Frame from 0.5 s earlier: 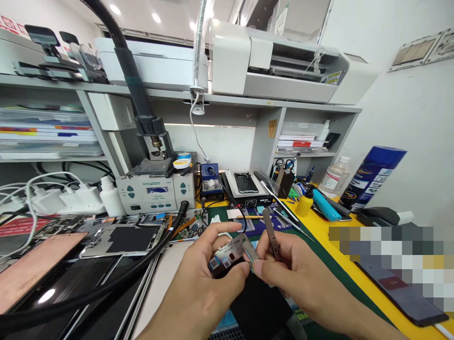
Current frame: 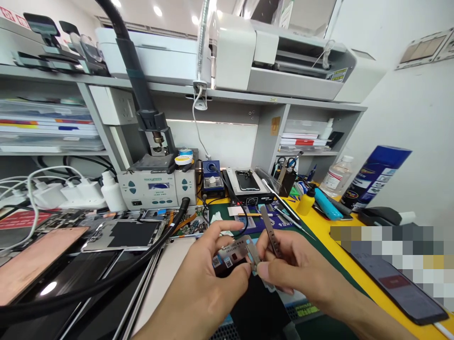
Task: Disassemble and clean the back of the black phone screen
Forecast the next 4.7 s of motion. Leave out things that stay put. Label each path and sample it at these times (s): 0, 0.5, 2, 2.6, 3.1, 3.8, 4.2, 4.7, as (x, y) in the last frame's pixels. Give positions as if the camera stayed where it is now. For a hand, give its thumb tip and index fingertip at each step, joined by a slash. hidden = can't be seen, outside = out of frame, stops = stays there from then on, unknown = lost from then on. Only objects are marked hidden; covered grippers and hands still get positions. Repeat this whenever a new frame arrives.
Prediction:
black phone screen: (253, 297) (245, 311) (239, 286) (236, 270) (241, 277) (239, 283) (240, 284) (242, 273)
metal tweezers: (273, 241) (266, 250) (272, 239) (276, 239) (277, 241) (277, 240) (278, 238) (275, 235)
left hand: (261, 259)/(244, 229) (251, 274)/(249, 239) (229, 238)/(227, 233) (245, 255)/(249, 271) (245, 256)/(246, 271) (251, 252)/(250, 271) stops
right hand: (257, 270)/(264, 262) (250, 286)/(265, 286) (248, 262)/(270, 268) (250, 249)/(266, 264) (249, 252)/(272, 264) (250, 257)/(269, 263) (249, 259)/(272, 262) (250, 255)/(270, 258)

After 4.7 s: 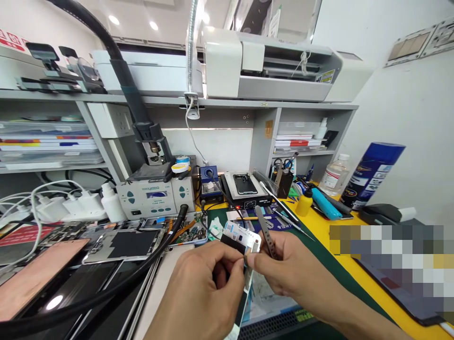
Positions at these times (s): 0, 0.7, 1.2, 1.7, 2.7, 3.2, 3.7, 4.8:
black phone screen: (236, 280) (226, 283) (227, 286) (224, 277) (223, 276) (231, 285) (227, 285) (228, 288)
metal tweezers: (268, 239) (266, 238) (261, 238) (263, 239) (261, 237) (260, 239) stops
left hand: (244, 258)/(246, 281) (226, 239)/(213, 235) (228, 243)/(223, 248) (233, 258)/(238, 267) (234, 251)/(235, 256) (237, 257)/(237, 262) (239, 264)/(240, 270) (239, 263)/(238, 272)
right hand: (244, 261)/(264, 263) (242, 255)/(263, 264) (242, 261)/(259, 261) (242, 259)/(259, 263) (256, 274)/(261, 264) (250, 283)/(256, 268) (245, 279)/(258, 269) (243, 283)/(252, 270)

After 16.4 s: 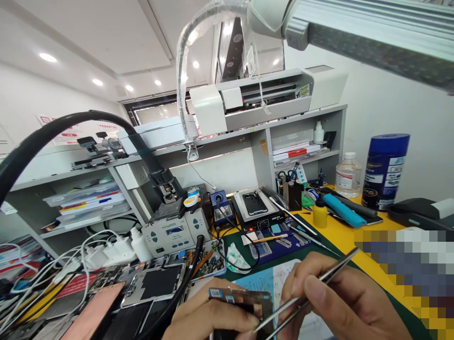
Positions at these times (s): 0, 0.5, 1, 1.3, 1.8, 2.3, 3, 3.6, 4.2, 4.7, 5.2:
metal tweezers: hidden hidden (301, 266) (285, 254) (276, 258) (273, 261) (272, 263) (274, 262) (274, 267) stops

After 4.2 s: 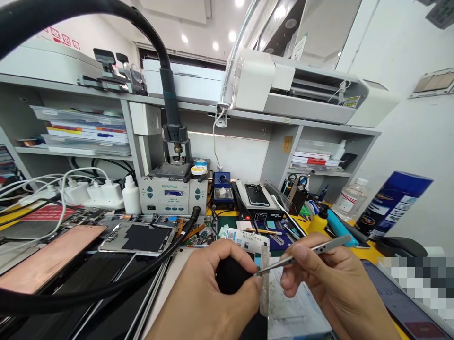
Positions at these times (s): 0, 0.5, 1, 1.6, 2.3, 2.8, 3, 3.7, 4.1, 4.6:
metal tweezers: (304, 256) (306, 257) (308, 257) (309, 259) (313, 260) (308, 259) (300, 256) (308, 259) (300, 258) (295, 258)
left hand: (261, 276)/(255, 278) (260, 274)/(254, 282) (260, 279)/(254, 283) (259, 280)/(257, 279) (264, 278)/(258, 287) stops

